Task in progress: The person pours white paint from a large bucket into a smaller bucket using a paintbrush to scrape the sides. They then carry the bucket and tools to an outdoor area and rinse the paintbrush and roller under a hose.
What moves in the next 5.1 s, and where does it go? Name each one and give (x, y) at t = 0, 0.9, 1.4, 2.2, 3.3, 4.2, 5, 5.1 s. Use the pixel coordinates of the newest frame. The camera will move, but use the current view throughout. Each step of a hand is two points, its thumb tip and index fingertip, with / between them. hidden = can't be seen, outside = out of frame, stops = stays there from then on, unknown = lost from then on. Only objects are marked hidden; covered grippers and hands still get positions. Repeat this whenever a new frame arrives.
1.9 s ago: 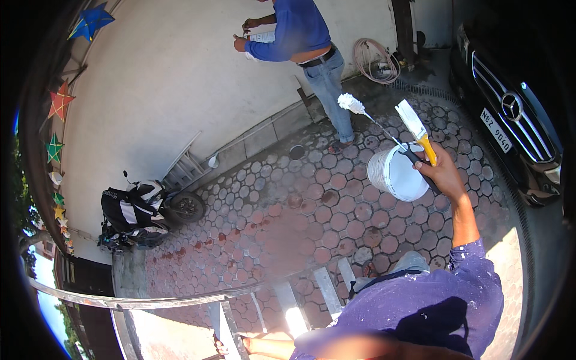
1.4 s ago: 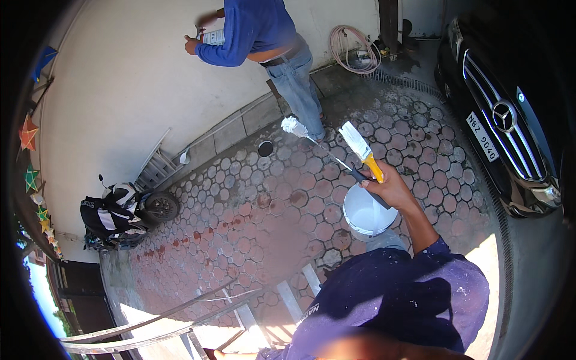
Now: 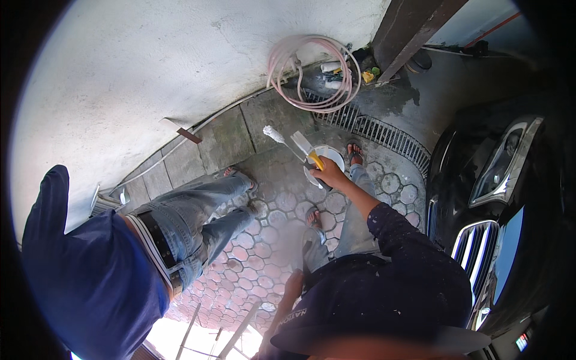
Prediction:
white paint bucket: (324, 165) (288, 114) (292, 125) stops
yellow-handled paintbrush: (311, 153) (267, 109) (332, 110) stops
small paint roller with black handle: (292, 151) (243, 107) (299, 105) (326, 100) (339, 106) stops
pink garden hose: (314, 76) (314, 76) (314, 76) (319, 81) (355, 105) (352, 110) stops
left hand: (303, 275)/(303, 277) (279, 126)/(281, 125) (264, 138)/(256, 137) (289, 63)/(282, 60) (302, 64)/(300, 59) (291, 59)/(285, 53) (296, 79)/(303, 78) (324, 96)/(323, 100)
right hand: (310, 172)/(312, 162) (275, 119)/(275, 113) (335, 114)/(333, 109) (339, 118)/(340, 114) (356, 127)/(350, 119) (349, 134)/(345, 126) stops

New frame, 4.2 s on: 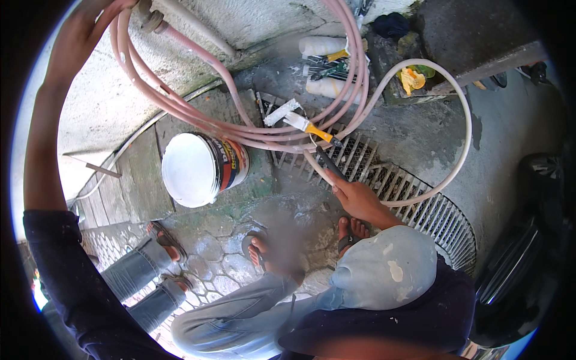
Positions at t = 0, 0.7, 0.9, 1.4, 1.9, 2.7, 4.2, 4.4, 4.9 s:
yellow-handled paintbrush: (310, 128) (310, 128) (310, 128) (291, 132) (287, 125) (293, 125) (292, 127) (295, 127) (284, 110)
left hand: (119, 2)/outside (144, 55)/(175, 47) (275, 96)/(277, 108) (299, 119)/(297, 118) (285, 99)/(293, 105) (293, 102)/(293, 100) (287, 103)/(292, 105) (293, 106)/(296, 106) (289, 90)/(288, 88)
right hand: (334, 189)/(328, 169) (336, 185)/(331, 164) (338, 186)/(333, 165) (345, 185)/(338, 167) (333, 184)/(328, 161) (330, 182)/(327, 158) (328, 182)/(318, 155) stops

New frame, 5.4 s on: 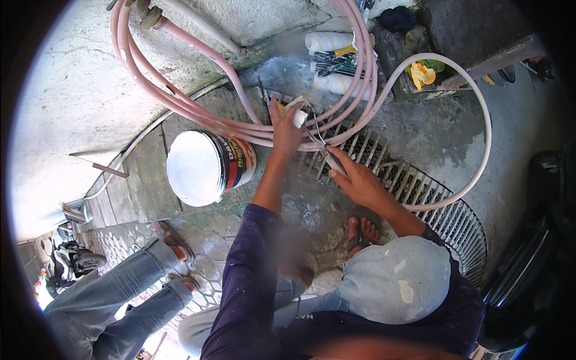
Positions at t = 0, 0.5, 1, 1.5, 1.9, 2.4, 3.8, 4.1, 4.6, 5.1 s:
left hand: (301, 128)/(301, 103) (305, 115)/(280, 109) (279, 103)/(290, 102) (284, 91)/(293, 100) (286, 100)/(296, 100) (287, 99)/(296, 99) (281, 100)/(297, 101) (284, 100)/(297, 102) stops
right hand: (338, 172)/(330, 147) (335, 169)/(330, 155) (334, 165)/(330, 159) (330, 173)/(328, 168) (334, 169)/(333, 164) (337, 168)/(335, 165) (332, 172)/(331, 165) stops

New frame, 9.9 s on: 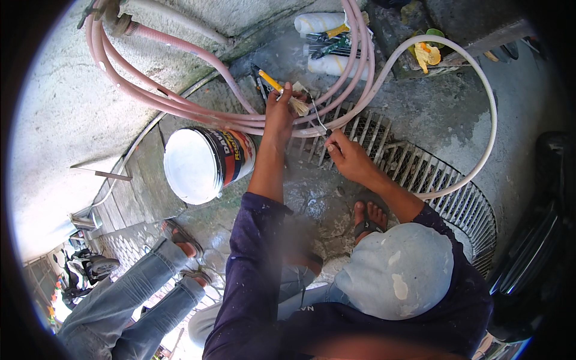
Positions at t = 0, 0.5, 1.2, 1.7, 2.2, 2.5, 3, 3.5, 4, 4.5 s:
left hand: (288, 84)/(287, 87) (298, 93)/(287, 84) (297, 94)/(297, 96) (283, 97)/(300, 99) (281, 92)/(290, 89) (283, 92)/(291, 90) (281, 93)/(290, 91) (278, 95)/(289, 91) (282, 93)/(292, 95) (275, 94)/(289, 95)
right hand: (329, 145)/(328, 140) (321, 144)/(320, 122) (315, 137)/(315, 121) (318, 138)/(316, 123) (318, 142)/(316, 137) (321, 142)/(321, 138) stops

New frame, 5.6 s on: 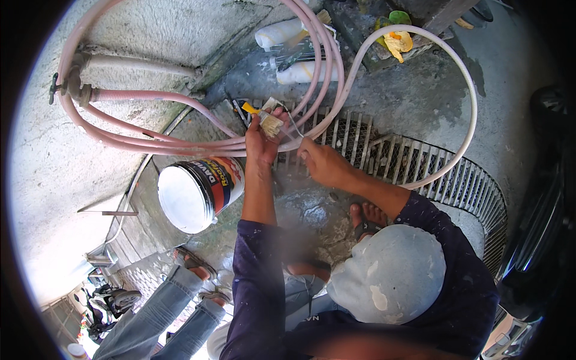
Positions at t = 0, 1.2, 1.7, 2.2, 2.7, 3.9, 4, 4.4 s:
yellow-handled paintbrush: (260, 115) (250, 58) stops
small paint roller with black handle: (293, 123) (293, 123) (292, 116) (295, 116) (286, 111) (242, 118) (250, 108) (262, 145)
left hand: (253, 114)/(269, 109) (265, 88)/(259, 86) (276, 101)/(271, 92) (286, 102)/(277, 92) (273, 92)/(269, 83) (226, 74)/(223, 69) (247, 81)/(242, 74) (288, 108)/(285, 100)
right hand: (305, 154)/(304, 149) (318, 153)/(314, 137) (308, 151)/(305, 135) (301, 138)/(297, 132) (303, 137)/(298, 129) (298, 150)/(293, 149) (302, 146)/(296, 145) (313, 144)/(309, 143)

